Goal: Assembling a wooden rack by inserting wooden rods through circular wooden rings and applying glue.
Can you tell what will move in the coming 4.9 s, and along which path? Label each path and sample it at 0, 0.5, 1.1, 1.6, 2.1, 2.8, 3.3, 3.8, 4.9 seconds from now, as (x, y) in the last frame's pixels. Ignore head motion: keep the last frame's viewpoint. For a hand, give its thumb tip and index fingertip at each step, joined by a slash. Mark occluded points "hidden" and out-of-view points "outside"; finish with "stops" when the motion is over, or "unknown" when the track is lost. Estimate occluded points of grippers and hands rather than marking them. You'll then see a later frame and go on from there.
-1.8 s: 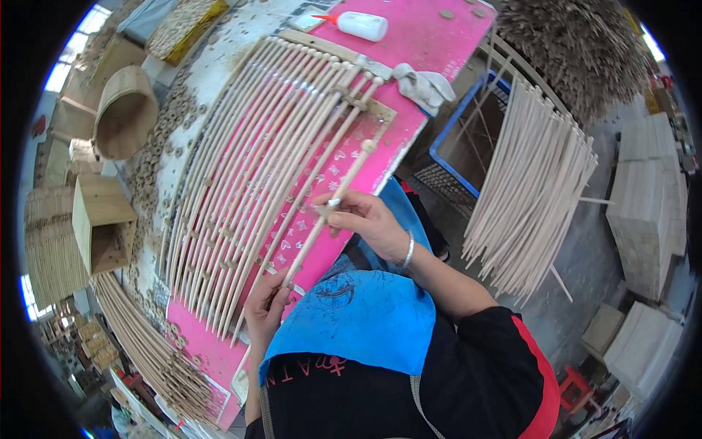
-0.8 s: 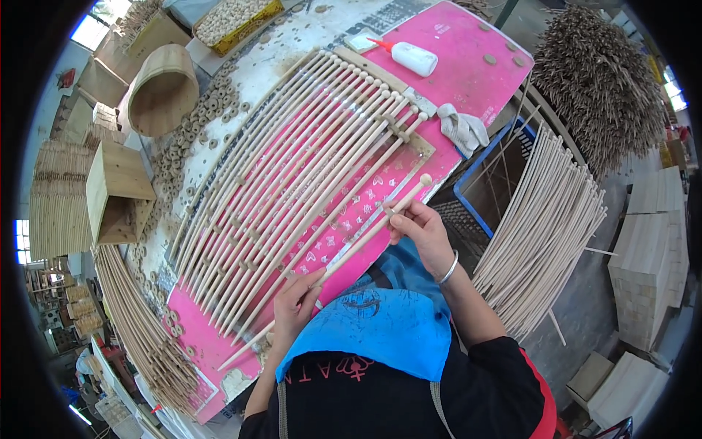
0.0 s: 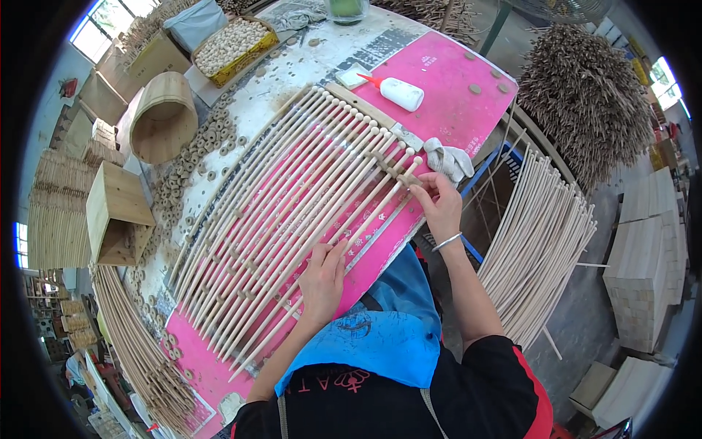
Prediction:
left hand: (343, 258)/(343, 242) (343, 256)/(343, 239) (342, 260)/(344, 237) (311, 253)/(309, 229) (307, 261)/(309, 243) (308, 266)/(309, 247) (305, 255)/(305, 235) (305, 256)/(304, 235) (291, 248)/(290, 230)
right hand: (411, 186)/(419, 183) (409, 186)/(413, 180) (407, 185)/(412, 181) (412, 192)/(414, 186) (390, 164)/(385, 163) (386, 164)/(382, 166) (415, 181)/(409, 175) (406, 208)/(403, 196) (392, 204)/(386, 196)

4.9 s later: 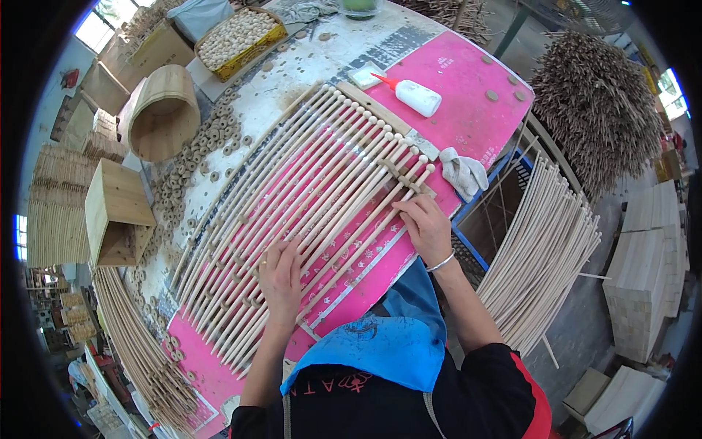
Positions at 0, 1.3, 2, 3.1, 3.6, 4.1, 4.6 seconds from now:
ball-tipped wooden rod with rings: hidden (339, 220) (332, 272) (335, 304) (336, 302) (340, 274) hidden
left hand: (298, 257)/(297, 239) (278, 264)/(281, 244) (308, 302)/(304, 271) (320, 325)/(325, 300) (329, 317)/(333, 295) (330, 265)/(334, 243) (343, 259)/(346, 237)
right hand: (403, 215)/(398, 206) (354, 220)/(342, 218) (346, 256)/(335, 266) (398, 249)/(385, 232) (404, 240)/(398, 237) (416, 206)/(414, 205) (387, 235)/(381, 232)

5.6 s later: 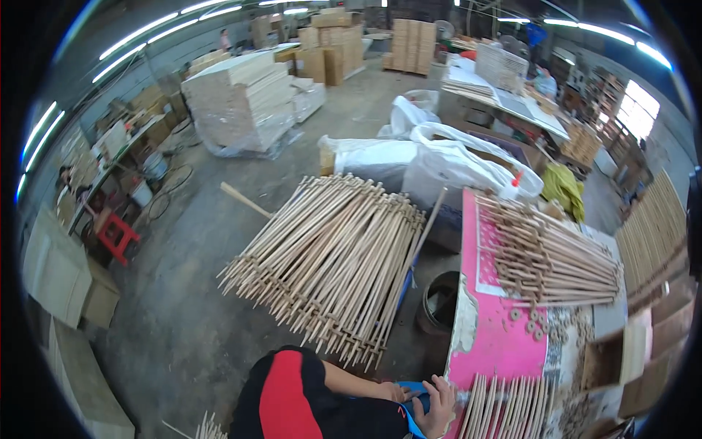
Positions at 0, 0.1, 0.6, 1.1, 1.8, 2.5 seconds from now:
left hand: (403, 415)/(418, 395) (406, 411)/(420, 389) (408, 407)/(417, 387) (407, 396)/(413, 388) (414, 341)/(418, 323) (467, 268)/(465, 266)
right hand: (417, 400)/(427, 387) (416, 398)/(426, 378) (418, 402)/(421, 388) (420, 404)/(420, 390) (431, 354)/(434, 345) (441, 346)/(449, 333)

